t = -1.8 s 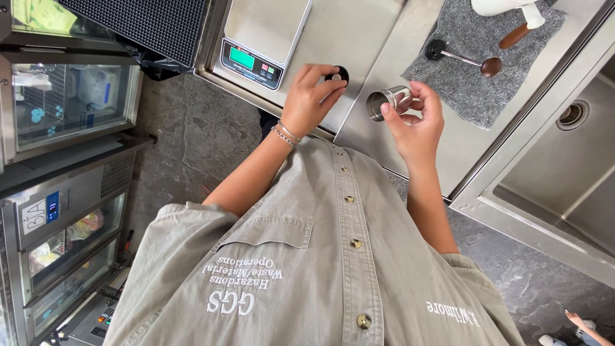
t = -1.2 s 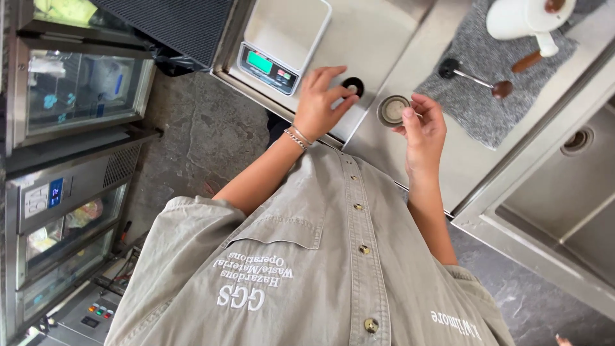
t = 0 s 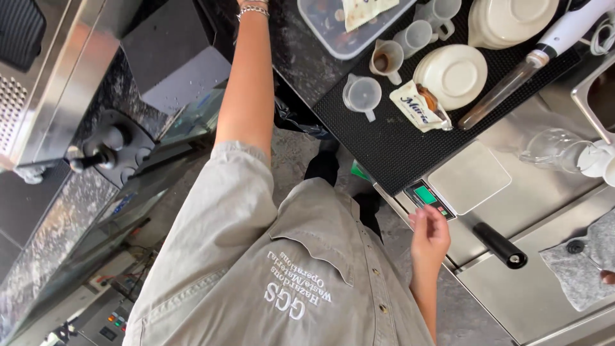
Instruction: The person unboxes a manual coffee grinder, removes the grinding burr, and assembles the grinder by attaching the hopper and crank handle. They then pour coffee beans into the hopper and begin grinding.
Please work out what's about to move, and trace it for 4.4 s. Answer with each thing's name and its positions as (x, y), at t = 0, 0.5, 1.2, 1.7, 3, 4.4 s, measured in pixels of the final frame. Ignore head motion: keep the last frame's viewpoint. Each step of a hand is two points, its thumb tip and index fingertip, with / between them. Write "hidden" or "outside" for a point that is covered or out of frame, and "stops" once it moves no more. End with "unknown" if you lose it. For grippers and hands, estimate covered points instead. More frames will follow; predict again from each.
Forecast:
black cylindrical coffee grinder body: (500, 246) (500, 246) hidden hidden (521, 328) (491, 305)
crank handle with black lid and wooden knob: (592, 261) hidden hidden hidden outside (568, 306)
left hand: (209, 26)/(184, 18) (271, 4)/outside (400, 285)/(412, 283) unknown
right hand: (422, 212)/(426, 205) (415, 235)/(419, 231) (387, 338)/(380, 343) (441, 338)/(437, 334) (614, 339)/outside (614, 314)/(584, 290)

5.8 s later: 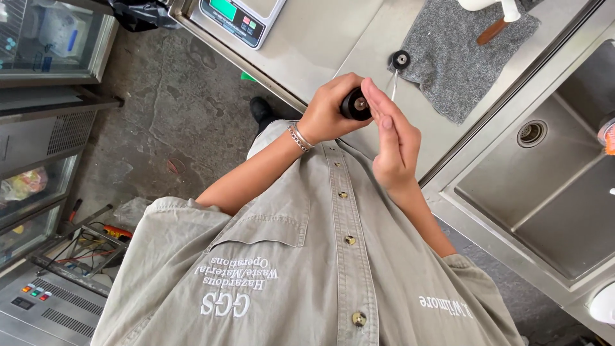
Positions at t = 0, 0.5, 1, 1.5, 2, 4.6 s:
black cylindrical coffee grinder body: (357, 104) (317, 105) (258, 97) (160, 90) (82, 79) outside
crank handle with black lid and wooden knob: (395, 83) (391, 87) (361, 84) (214, 125) (140, 108) (45, 22)
left hand: (373, 114)/(371, 89) (343, 106)/(333, 91) (287, 100)/(270, 82) (192, 91)/(156, 68) (113, 88)/(86, 72) outside
right hand: (387, 118)/(371, 88) (400, 85)/(403, 82) (371, 100)/(367, 90) (237, 127)/(230, 121) (160, 117)/(139, 102) unknown

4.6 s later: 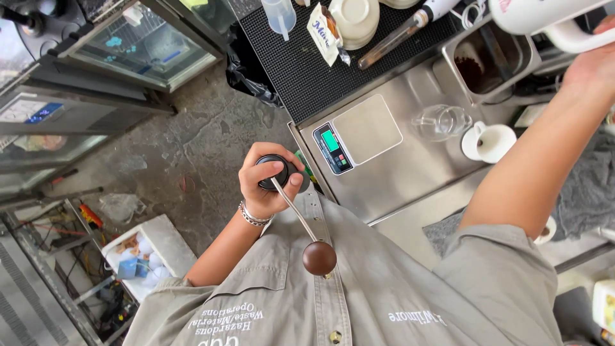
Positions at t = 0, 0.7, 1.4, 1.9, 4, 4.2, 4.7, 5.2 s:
black cylindrical coffee grinder body: (273, 173) outside outside outside outside outside outside (292, 282)
crank handle with black lid and wooden knob: (296, 211) outside outside outside outside outside outside (308, 325)
white electric kettle: hidden (409, 260) outside outside hidden hidden hidden hidden
left hand: (297, 174)/(280, 166) outside outside outside outside outside outside (308, 300)/(314, 272)

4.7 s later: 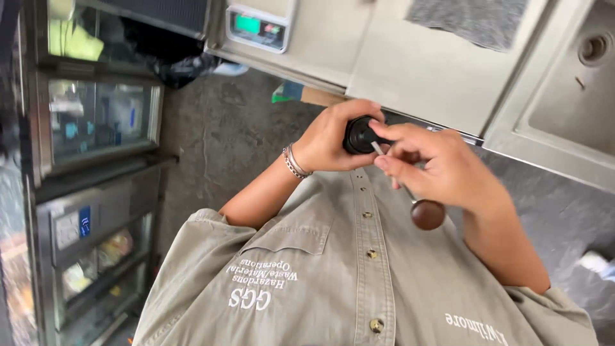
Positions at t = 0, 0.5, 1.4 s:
black cylindrical coffee grinder body: (361, 136) (267, 101) hidden
crank handle with black lid and wooden knob: (396, 174) (305, 116) hidden
left hand: (381, 151)/(373, 111) (296, 105)/(268, 63) (179, 58)/(179, 47)
right hand: (384, 163)/(372, 129) (287, 115)/(263, 87) (99, 31)/(121, 37)

